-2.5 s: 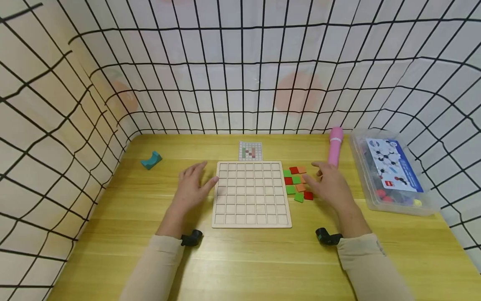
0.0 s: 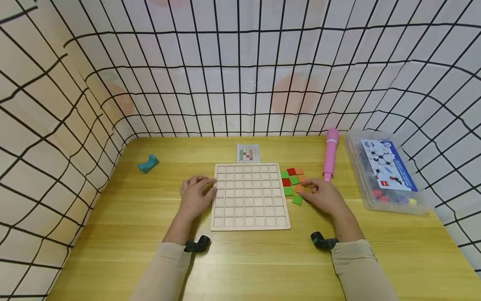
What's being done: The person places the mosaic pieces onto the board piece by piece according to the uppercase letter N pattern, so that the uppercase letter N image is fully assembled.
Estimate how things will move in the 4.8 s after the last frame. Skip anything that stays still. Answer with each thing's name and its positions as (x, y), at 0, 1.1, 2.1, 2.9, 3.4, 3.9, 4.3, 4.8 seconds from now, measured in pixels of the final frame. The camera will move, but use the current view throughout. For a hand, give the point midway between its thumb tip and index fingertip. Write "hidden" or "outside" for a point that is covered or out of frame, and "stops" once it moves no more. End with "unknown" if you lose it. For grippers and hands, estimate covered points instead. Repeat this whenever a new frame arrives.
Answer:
orange square mosaic tile: (299, 189) (299, 189) (265, 182) (257, 183) stops
right hand: (304, 188) (303, 187) (269, 183) (261, 183) (262, 182) (276, 179) (290, 178) (302, 179)

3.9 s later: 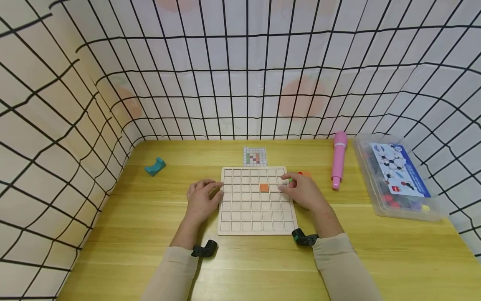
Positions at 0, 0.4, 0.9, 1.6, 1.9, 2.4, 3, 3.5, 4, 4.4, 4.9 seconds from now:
orange square mosaic tile: (310, 183) (310, 183) (310, 184) (312, 186) (311, 188) (310, 189) (311, 189) (311, 189) (307, 184) (294, 186) (279, 188)
right hand: (283, 183) (298, 182) (309, 183) (312, 185) (312, 188) (312, 188) (313, 189) (313, 189) (309, 185) (297, 187) (282, 189)

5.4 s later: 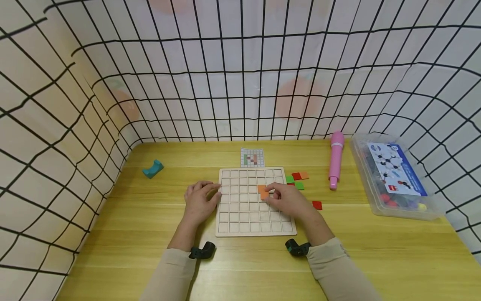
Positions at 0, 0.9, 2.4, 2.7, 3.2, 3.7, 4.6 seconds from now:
orange square mosaic tile: (304, 176) (304, 176) (304, 176) (304, 176) (303, 176) (305, 179) (308, 185)
right hand: (267, 196) (265, 196) (300, 177) (303, 177) (307, 176) (309, 178) (310, 185)

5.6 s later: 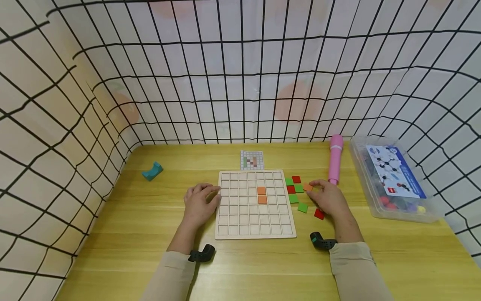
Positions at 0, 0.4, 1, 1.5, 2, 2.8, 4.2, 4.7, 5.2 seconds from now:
orange square mosaic tile: (307, 187) (307, 187) (308, 186) (296, 187) (278, 196) (265, 207) stops
right hand: (311, 187) (311, 187) (311, 185) (299, 187) (281, 196) (268, 208) (300, 206) (321, 210) (321, 216)

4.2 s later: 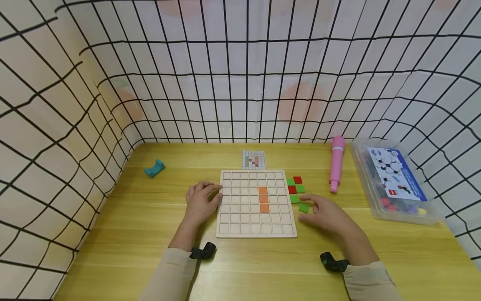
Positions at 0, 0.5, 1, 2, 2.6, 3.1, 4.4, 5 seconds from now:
red square mosaic tile: (320, 215) (320, 215) (320, 215) (320, 213) (316, 211) (301, 210) (267, 218) (265, 217)
right hand: (301, 206) (322, 210) (322, 216) (323, 215) (319, 211) (304, 210) (270, 219) (269, 219)

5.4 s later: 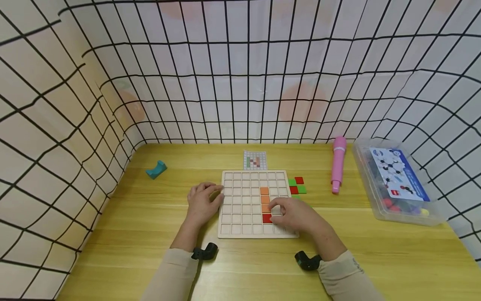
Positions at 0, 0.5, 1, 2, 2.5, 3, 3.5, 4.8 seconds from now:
right hand: (273, 215) (292, 190) (303, 178) (298, 176) stops

